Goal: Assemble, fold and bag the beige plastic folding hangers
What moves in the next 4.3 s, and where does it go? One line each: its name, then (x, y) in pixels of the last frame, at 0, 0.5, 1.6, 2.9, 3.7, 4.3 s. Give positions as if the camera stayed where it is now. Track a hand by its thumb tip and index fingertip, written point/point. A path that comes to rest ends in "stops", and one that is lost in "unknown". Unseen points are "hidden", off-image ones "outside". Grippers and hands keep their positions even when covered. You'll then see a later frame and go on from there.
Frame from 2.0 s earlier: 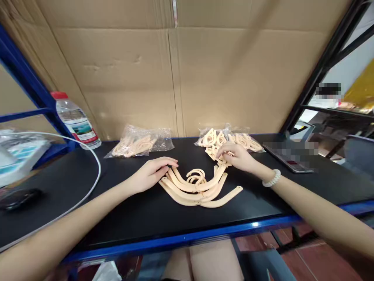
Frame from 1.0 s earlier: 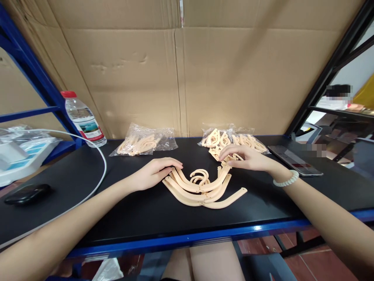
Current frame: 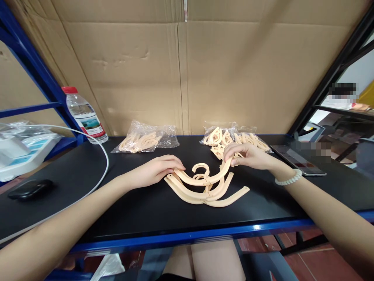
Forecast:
beige folding hanger: (205, 182) (207, 170) (176, 149) (171, 152) (179, 159) (178, 160)
small beige hooked hanger extension: hidden hidden hidden (223, 133) (234, 127) (226, 146)
left hand: (176, 170)/(187, 173) (174, 165)/(180, 165) (182, 146)/(185, 147) (179, 147)/(181, 145) (188, 157)/(189, 156) (188, 157)/(185, 160)
right hand: (230, 165)/(227, 164) (233, 156)/(230, 151) (226, 133)/(225, 139) (224, 133)/(227, 136) (231, 134)/(227, 139) (224, 149)/(226, 153)

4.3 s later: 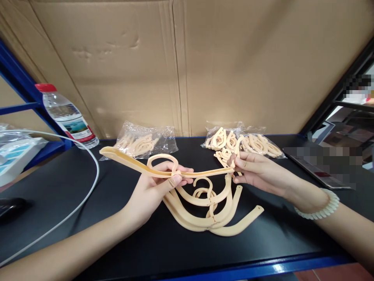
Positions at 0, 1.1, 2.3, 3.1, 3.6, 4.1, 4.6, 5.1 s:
beige folding hanger: (175, 174) (175, 176) (174, 177) (172, 174) (186, 160) (193, 158) (183, 160) (188, 167)
small beige hooked hanger extension: (234, 157) (233, 156) (245, 151) (248, 153) (255, 144) (238, 133) (209, 138) (210, 136)
left hand: (187, 175)/(183, 177) (188, 177)/(183, 183) (187, 176)/(185, 175) (182, 171)/(182, 171) (170, 155)/(168, 155) (176, 149)/(165, 142) (168, 149)/(156, 134) (174, 156)/(171, 152)
right hand: (232, 161)/(235, 165) (228, 166)/(233, 168) (228, 165)/(234, 167) (226, 166)/(224, 161) (234, 153)/(234, 155) (231, 138)/(236, 139) (205, 142)/(206, 143) (209, 143)/(210, 142)

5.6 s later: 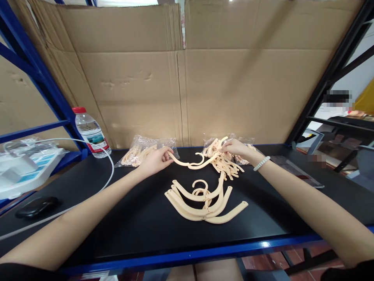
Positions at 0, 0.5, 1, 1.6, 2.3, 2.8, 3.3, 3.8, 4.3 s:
beige folding hanger: (190, 165) (192, 154) (190, 160) (190, 164) (190, 164) (190, 164) (190, 164) (204, 173) (196, 173)
beige folding hanger: (206, 197) (206, 197) (206, 197) (206, 197) (207, 199) (203, 204) stops
small beige hooked hanger extension: (221, 145) (230, 139) (224, 145) hidden hidden hidden (231, 159) (226, 160) (221, 161)
pile of small beige hanger parts: (226, 165) (226, 165) (226, 165) (226, 165) (227, 167) (224, 170) (242, 183) (243, 182) (255, 186)
left hand: (174, 160)/(174, 156) (174, 155)/(171, 157) (172, 160)/(171, 160) (184, 177)/(186, 174) (206, 223)/(201, 207) (204, 222)/(198, 213) (203, 222)/(196, 213) (206, 176)/(213, 173) (201, 174)/(204, 174)
right hand: (218, 149)/(221, 152) (224, 142)/(224, 142) (220, 147)/(221, 145) (229, 160)/(233, 164) (228, 168)/(239, 173) (219, 172)/(210, 167) (242, 186)/(230, 180) (241, 191)/(231, 180) (255, 196)/(242, 185)

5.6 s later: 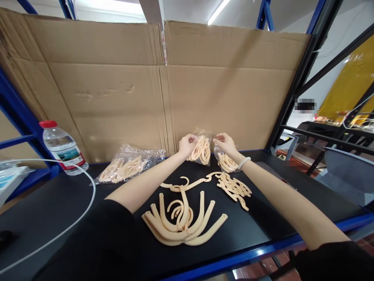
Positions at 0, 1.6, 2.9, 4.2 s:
beige folding hanger: (183, 188) (183, 188) (173, 180) (173, 178)
beige folding hanger: (179, 228) (179, 228) (179, 228) (178, 212)
small beige hooked hanger extension: (213, 175) (213, 175) (210, 168) (207, 168)
clear bag of folded beige hangers: (200, 148) (143, 164) stops
left hand: (198, 137)/(197, 135) (167, 175)/(171, 167) (166, 176)/(169, 175) (186, 221)/(183, 215)
right hand: (213, 139)/(214, 135) (224, 158)/(223, 147) (213, 164)/(211, 166) (224, 175)/(226, 177)

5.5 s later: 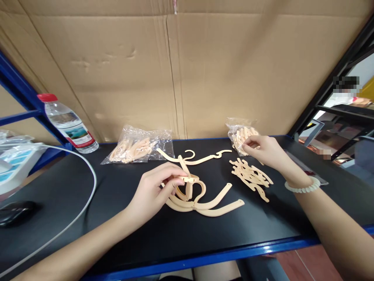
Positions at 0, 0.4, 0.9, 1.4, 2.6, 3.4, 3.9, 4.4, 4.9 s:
beige folding hanger: (188, 181) (192, 184) (195, 181) (199, 164) (212, 173) (176, 178) (172, 171) (164, 186) (164, 182)
small beige hooked hanger extension: (248, 150) (233, 146) (219, 186) (235, 179) (239, 193) (210, 175) (227, 153) (235, 155) (237, 150)
left hand: (181, 177)/(188, 179) (185, 181)/(194, 181) (186, 177)/(194, 173) (206, 200)/(202, 185) (213, 205)/(212, 190) (189, 175)/(189, 172) (179, 169)/(174, 170) (191, 187)/(185, 182) (192, 184)/(188, 180)
right hand: (244, 147)/(245, 152) (227, 155)/(234, 154) (204, 193)/(202, 188) (209, 175)/(213, 179) (222, 169)/(216, 172) (214, 174)/(210, 162) (231, 155)/(234, 149) (229, 157)/(233, 154) (237, 142)/(234, 147)

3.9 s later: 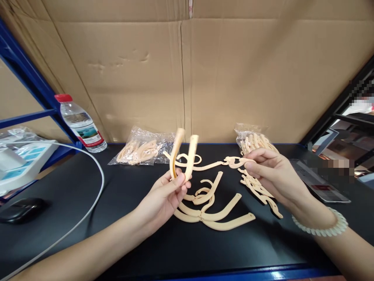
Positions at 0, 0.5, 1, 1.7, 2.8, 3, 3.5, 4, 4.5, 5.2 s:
beige folding hanger: (181, 178) (172, 194) (172, 190) (168, 186) (171, 191) (171, 192) (171, 192) (172, 195) (173, 198) (171, 192)
small beige hooked hanger extension: (240, 162) (249, 165) (251, 159) (245, 166) (231, 168) (228, 168) (230, 169) (231, 170) (233, 170) (246, 169)
left hand: (189, 177)/(183, 176) (201, 197)/(195, 191) (201, 194)/(198, 189) (199, 189)/(198, 184) (201, 192)/(200, 187) (200, 193)/(200, 188) (200, 192)/(200, 189) (201, 193)/(201, 189) stops
right hand: (245, 165)/(248, 158) (242, 167)/(246, 163) (251, 150)/(247, 155) (241, 160)/(235, 162) (225, 175)/(223, 182) (224, 176)/(224, 182) (224, 174)/(226, 182) (223, 176)/(226, 185) (222, 178)/(227, 187) (227, 179)/(231, 184)

